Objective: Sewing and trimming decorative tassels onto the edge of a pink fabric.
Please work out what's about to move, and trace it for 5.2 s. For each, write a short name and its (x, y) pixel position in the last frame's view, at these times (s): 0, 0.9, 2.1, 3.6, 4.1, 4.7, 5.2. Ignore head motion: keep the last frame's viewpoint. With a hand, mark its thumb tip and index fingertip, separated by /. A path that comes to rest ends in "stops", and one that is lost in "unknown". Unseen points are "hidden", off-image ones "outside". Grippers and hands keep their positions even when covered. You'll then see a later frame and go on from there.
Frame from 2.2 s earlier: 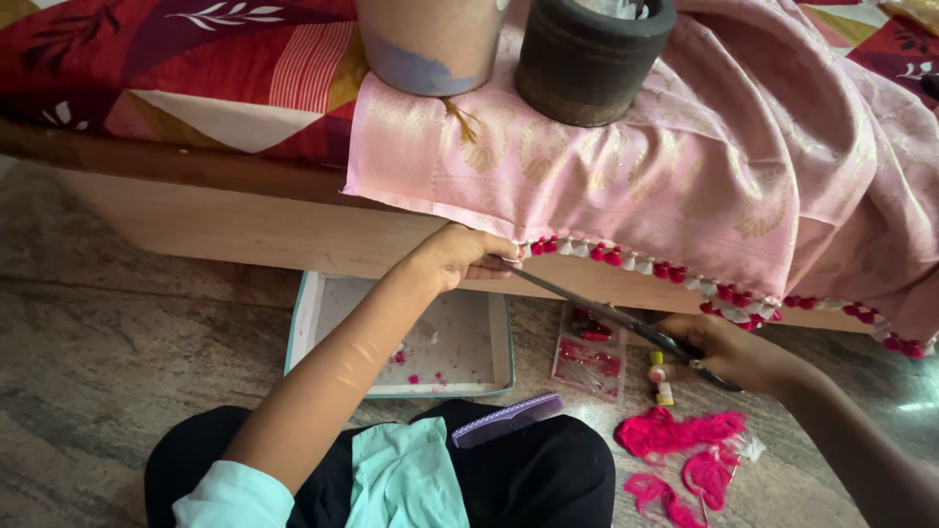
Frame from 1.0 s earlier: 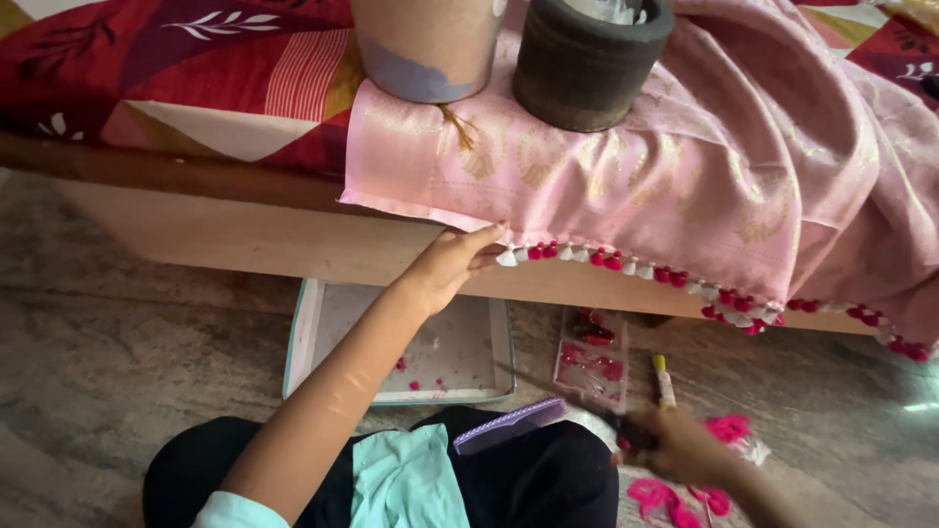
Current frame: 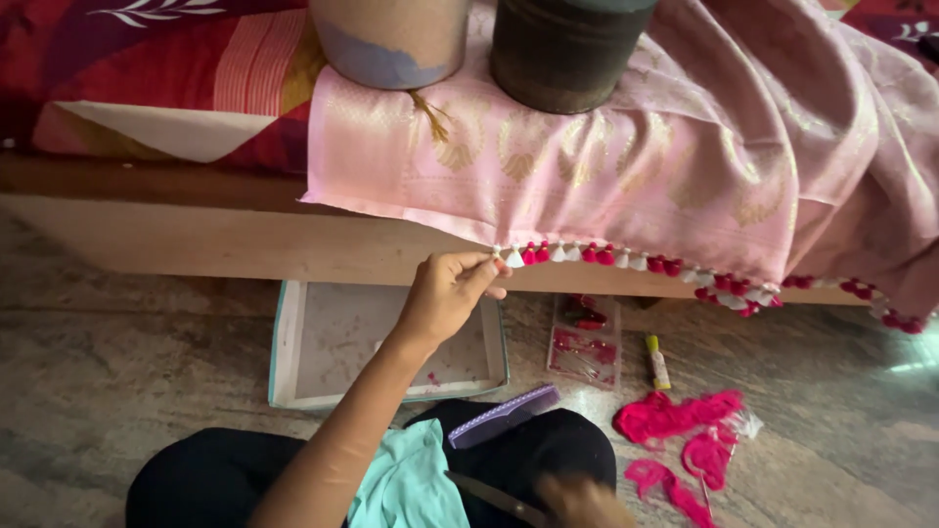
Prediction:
black-handled scissors: hidden (472, 489) (472, 489) hidden hidden (601, 360) (588, 342)
pink fabric with tassels: (663, 164) (665, 165) (656, 172) (675, 181) (670, 173) stops
left hand: (497, 263)/(506, 270) (491, 278)/(479, 273) (489, 291)/(511, 267) (525, 272)/(535, 273) (522, 233)/(535, 236) (529, 218)/(540, 227) (523, 219)/(534, 220)

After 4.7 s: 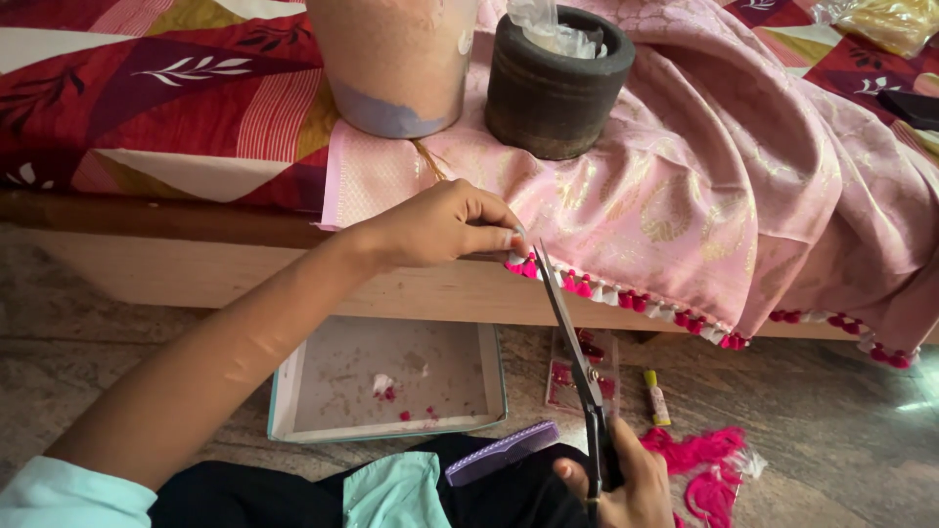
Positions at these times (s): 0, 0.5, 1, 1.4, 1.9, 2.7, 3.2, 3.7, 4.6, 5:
black-handled scissors: (584, 377) (571, 359) (569, 360) (571, 357) (569, 357) (567, 351) (579, 361) (575, 348) (586, 348) (578, 339)
left hand: (514, 243)/(525, 252) (509, 244)/(519, 245) (506, 248)/(519, 247) (511, 243)/(519, 245) (508, 245)/(519, 247) (506, 245)/(518, 245) (505, 222)/(515, 231) (503, 242)/(517, 244) stops
right hand: (557, 464)/(589, 422) (546, 439)/(581, 435) (544, 435)/(578, 435) (550, 433)/(582, 438) (541, 439)/(571, 423) (546, 425)/(579, 431) (555, 433)/(586, 439) (556, 424)/(592, 429) (561, 429)/(593, 415) (560, 416)/(605, 421)

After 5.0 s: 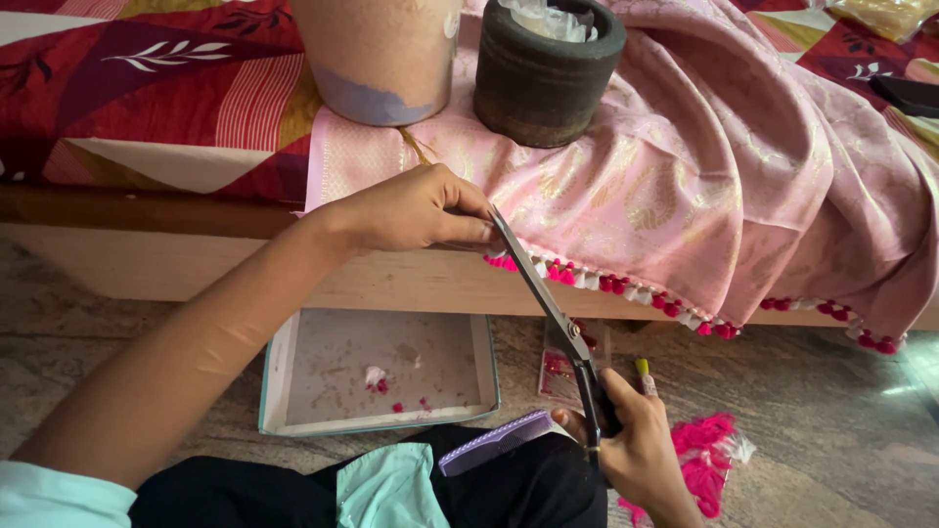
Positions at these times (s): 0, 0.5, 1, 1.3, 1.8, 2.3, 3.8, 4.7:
black-handled scissors: (572, 336) (577, 335) (578, 334) (583, 333) (585, 335) (576, 322) (590, 329) (584, 324)
left hand: (489, 237)/(504, 239) (491, 240)/(496, 246) (490, 242)/(500, 244) (489, 242)/(501, 245) (489, 242)/(502, 244) (485, 245)/(503, 249) (483, 245)/(499, 251) (477, 250)/(490, 255)
right hand: (554, 412)/(600, 417) (566, 411)/(606, 415) (566, 414)/(609, 416) (574, 411)/(617, 414) (569, 414)/(617, 419) (569, 401)/(613, 402) (585, 407)/(620, 401) (592, 396)/(624, 392)

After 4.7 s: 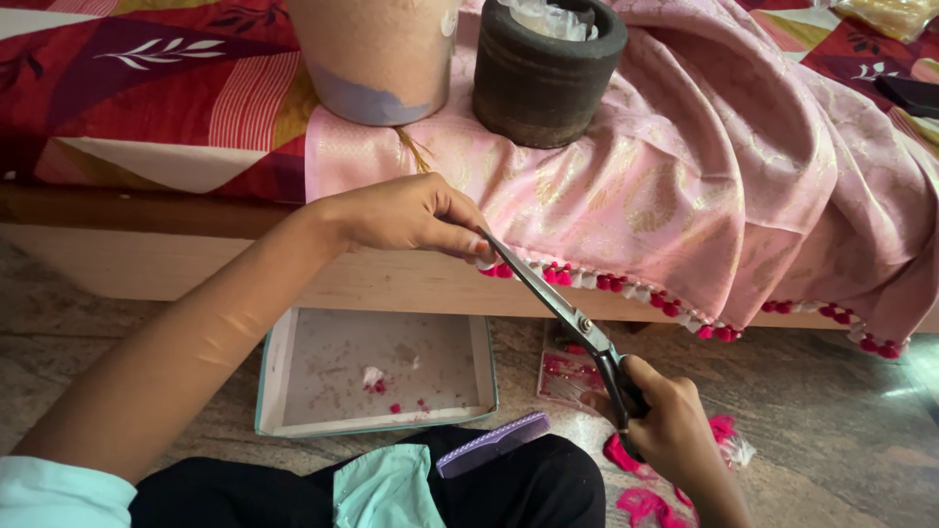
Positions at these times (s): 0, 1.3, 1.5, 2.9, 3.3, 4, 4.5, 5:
left hand: (477, 253)/(490, 258) (484, 232)/(493, 246) (487, 235)/(498, 245) (489, 235)/(503, 242) (485, 241)/(501, 244) (486, 244)/(500, 248) (484, 247)/(500, 249) (485, 238)/(498, 244)
right hand: (593, 399)/(625, 395) (574, 418)/(607, 406) (560, 418)/(598, 409) (552, 415)/(590, 400) (553, 407)/(596, 413) (564, 416)/(603, 409) (564, 406)/(610, 412) (561, 424)/(596, 407)

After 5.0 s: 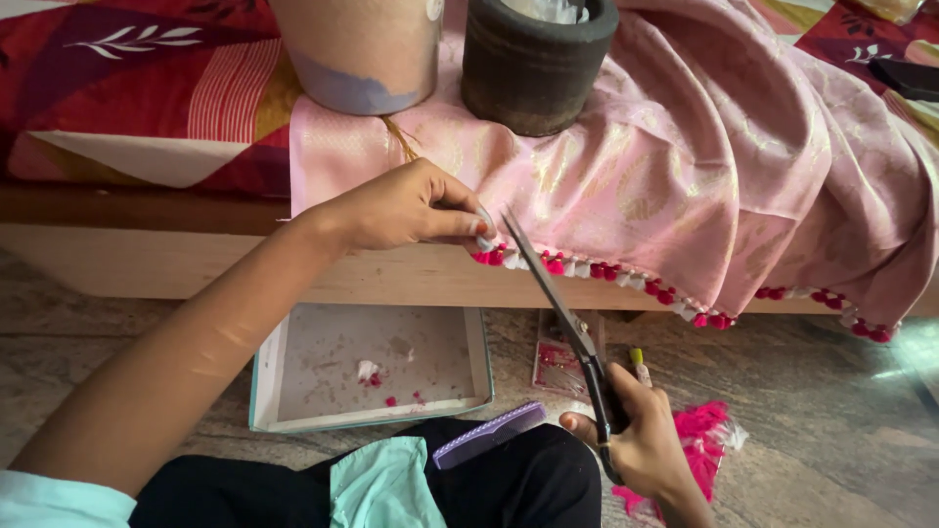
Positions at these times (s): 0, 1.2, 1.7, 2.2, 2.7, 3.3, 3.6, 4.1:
black-handled scissors: (578, 333) hidden hidden hidden (611, 327) (591, 311) stops
left hand: (479, 231)/(493, 237) (454, 273)/(463, 265) (435, 260)/(447, 254) (461, 247)/(467, 248) (467, 256)/(466, 238) (460, 256)/(462, 256) stops

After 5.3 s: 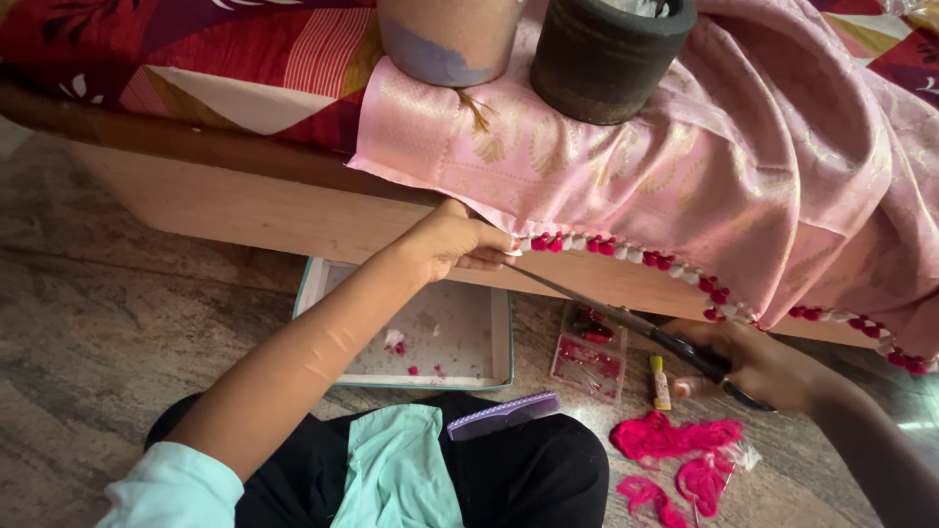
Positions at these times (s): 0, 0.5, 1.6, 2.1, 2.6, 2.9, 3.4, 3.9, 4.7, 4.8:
left hand: (511, 241)/(511, 237) (512, 241)/(510, 240) (494, 239)/(508, 234) (517, 261)/(521, 264) (514, 253)/(520, 254) (512, 250)/(517, 249) (521, 255)/(528, 248) (505, 242)/(519, 232) (506, 220)/(516, 235) (506, 224)/(513, 237)
right hand: (676, 393)/(650, 329) (664, 376)/(663, 348) unknown

